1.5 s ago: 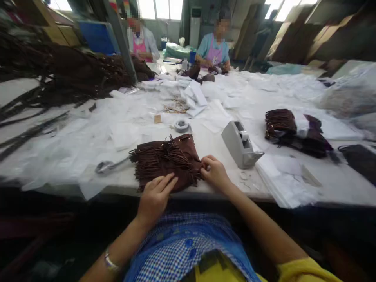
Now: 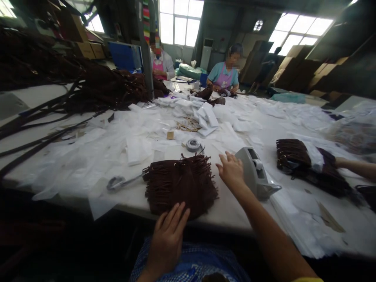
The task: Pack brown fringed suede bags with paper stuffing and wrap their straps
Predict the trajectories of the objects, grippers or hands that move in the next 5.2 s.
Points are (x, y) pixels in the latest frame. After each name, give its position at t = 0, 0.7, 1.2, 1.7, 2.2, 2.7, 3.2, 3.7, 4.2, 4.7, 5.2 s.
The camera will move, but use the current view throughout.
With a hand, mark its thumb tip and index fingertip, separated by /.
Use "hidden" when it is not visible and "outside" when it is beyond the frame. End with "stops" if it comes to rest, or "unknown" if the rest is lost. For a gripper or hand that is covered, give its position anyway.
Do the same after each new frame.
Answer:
brown fringed suede bag: (179, 186) (180, 187) (181, 186) (185, 188) (185, 189) (182, 191) (187, 191) (187, 190) (189, 189) (186, 193) (186, 185)
left hand: (177, 227)/(190, 211) (179, 228)/(190, 211) (172, 212)/(178, 202) (157, 209)/(165, 201) (166, 210)/(174, 198) (135, 232)/(145, 220) (193, 203)/(194, 186) (188, 208)/(186, 190) (192, 203)/(199, 189) (202, 195)/(209, 188) (201, 196)/(208, 191)
right hand: (215, 163)/(216, 156) (189, 171)/(186, 166) (194, 175)/(188, 163) (192, 176)/(189, 164) (187, 184)/(184, 174) (183, 205)/(176, 195) (200, 194)/(193, 183) (193, 197)/(188, 184) (193, 198)/(191, 182) (210, 199)/(201, 192) (220, 137)/(220, 136)

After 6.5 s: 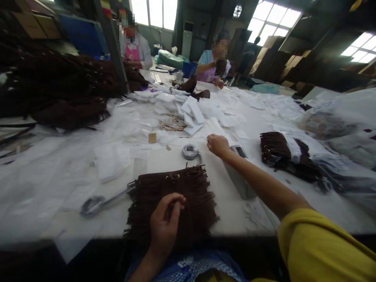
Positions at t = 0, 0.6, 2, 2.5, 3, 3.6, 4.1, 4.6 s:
brown fringed suede bag: (172, 205) (172, 205) (175, 194) (179, 191) (180, 190) (176, 192) stops
small white wrapping sheet: (214, 152) (196, 224) (198, 207) stops
left hand: (179, 202)/(180, 195) (171, 193)/(179, 181) (171, 196)/(180, 184) (177, 179)/(181, 169) (192, 184)/(188, 189) (199, 178)/(201, 182) (201, 181)/(197, 183) (188, 177)/(185, 178)
right hand: (209, 142)/(209, 140) (187, 201)/(185, 199) (208, 177)/(200, 173) (211, 181)/(206, 178) (213, 181)/(207, 174) (211, 188)/(203, 183) (207, 191)/(204, 189) (207, 192)/(205, 188)

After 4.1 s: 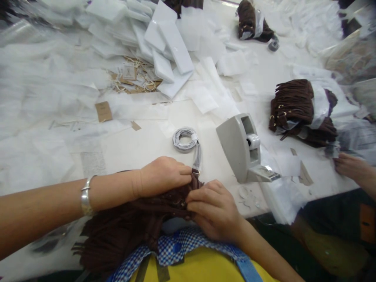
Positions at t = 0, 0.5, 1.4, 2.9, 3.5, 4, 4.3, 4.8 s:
brown fringed suede bag: (146, 221) (145, 215) (144, 216) (145, 229) (151, 229) (151, 229) (151, 229) (155, 224)
small white wrapping sheet: (177, 225) (177, 225) (177, 225) (196, 229) (185, 237) (176, 234) (173, 242) (166, 225)
left hand: (186, 181)/(180, 183) (168, 175)/(166, 174) (139, 179)/(132, 180) (150, 233)/(158, 212) (161, 264)/(169, 240) (167, 229)/(151, 191) (148, 242)/(138, 206) (158, 207)/(162, 197)
right hand: (193, 209)/(188, 209) (193, 209)/(188, 210) (192, 212)/(190, 210) (198, 222)/(190, 212) (188, 244)/(186, 218) (175, 230)/(172, 221) (191, 260)/(183, 224) (178, 216)/(176, 209)

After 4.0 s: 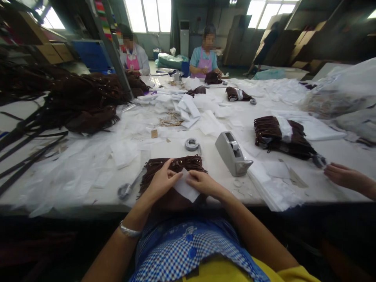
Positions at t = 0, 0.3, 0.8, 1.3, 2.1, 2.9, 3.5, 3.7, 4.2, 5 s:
brown fringed suede bag: (174, 183) (174, 183) (175, 182) (172, 189) (175, 197) (171, 197) (170, 197) (170, 198) (165, 201) (163, 197)
small white wrapping sheet: (187, 186) (185, 181) (182, 180) (177, 177) (173, 189) (165, 193) (166, 188) (166, 188) (166, 196) (166, 195)
left hand: (182, 172)/(176, 160) (174, 173)/(169, 165) (179, 165)/(181, 161) (178, 184)/(181, 180) (172, 188)/(170, 186) (165, 193)/(163, 186) (166, 197)/(168, 185) (166, 199)/(168, 189) (169, 194)/(162, 190) (168, 193)/(164, 188)
right hand: (186, 181)/(185, 179) (193, 176)/(190, 173) (188, 174)/(188, 174) (179, 172)/(177, 176) (179, 183)/(175, 185) (166, 187)/(171, 192) (169, 184)/(171, 193) (167, 187)/(170, 193) (179, 188)/(176, 187) (260, 154)/(259, 156)

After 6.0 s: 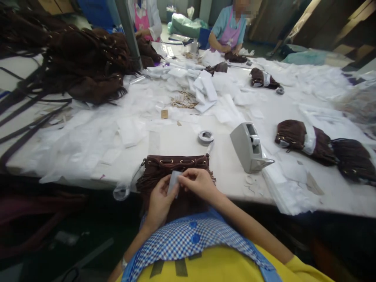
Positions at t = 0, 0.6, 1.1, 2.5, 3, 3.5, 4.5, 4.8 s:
brown fringed suede bag: (175, 185) (174, 184) (173, 186) (173, 186) (174, 185) (175, 184) (187, 166) (192, 162)
small white wrapping sheet: (174, 183) (175, 185) (175, 183) (176, 183) (175, 182) (174, 181) (189, 145) (195, 141)
left hand: (178, 184)/(174, 175) (178, 185)/(175, 176) (179, 183)/(171, 174) (181, 188)/(172, 177) (179, 191)/(172, 176) (179, 190)/(173, 176) (153, 172)/(151, 161) (166, 176)/(160, 162)
right hand: (177, 177)/(179, 182) (181, 178)/(180, 185) (245, 153)/(241, 147) (193, 186)/(191, 171) (178, 186)/(180, 166) (178, 186)/(179, 165) (215, 166)/(216, 155) (213, 182)/(219, 165)

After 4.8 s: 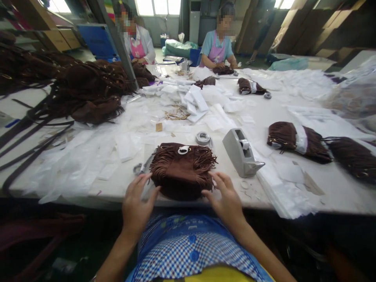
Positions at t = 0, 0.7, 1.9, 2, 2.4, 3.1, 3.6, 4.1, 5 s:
brown fringed suede bag: (183, 171) (182, 169) (181, 166) (181, 165) (186, 163) (188, 160) (190, 163) (192, 166) (188, 168)
small white wrapping sheet: (184, 150) (183, 150) (182, 149) (182, 148) (187, 149) (186, 148) (189, 150) stops
left hand: (158, 186)/(152, 172) (160, 180)/(156, 165) (191, 186)/(197, 178) (190, 184)/(195, 175) (182, 179)/(183, 176) (193, 175)/(199, 169) (195, 184)/(199, 175) (193, 190)/(196, 184) (161, 181)/(159, 170)
right hand: (204, 189)/(209, 171) (212, 180)/(207, 174) (206, 181)/(207, 171) (204, 180)/(206, 173) (210, 177)/(210, 176) (209, 178)/(213, 169) (214, 180)/(215, 177) (217, 183)/(213, 174) (194, 190)/(187, 183)

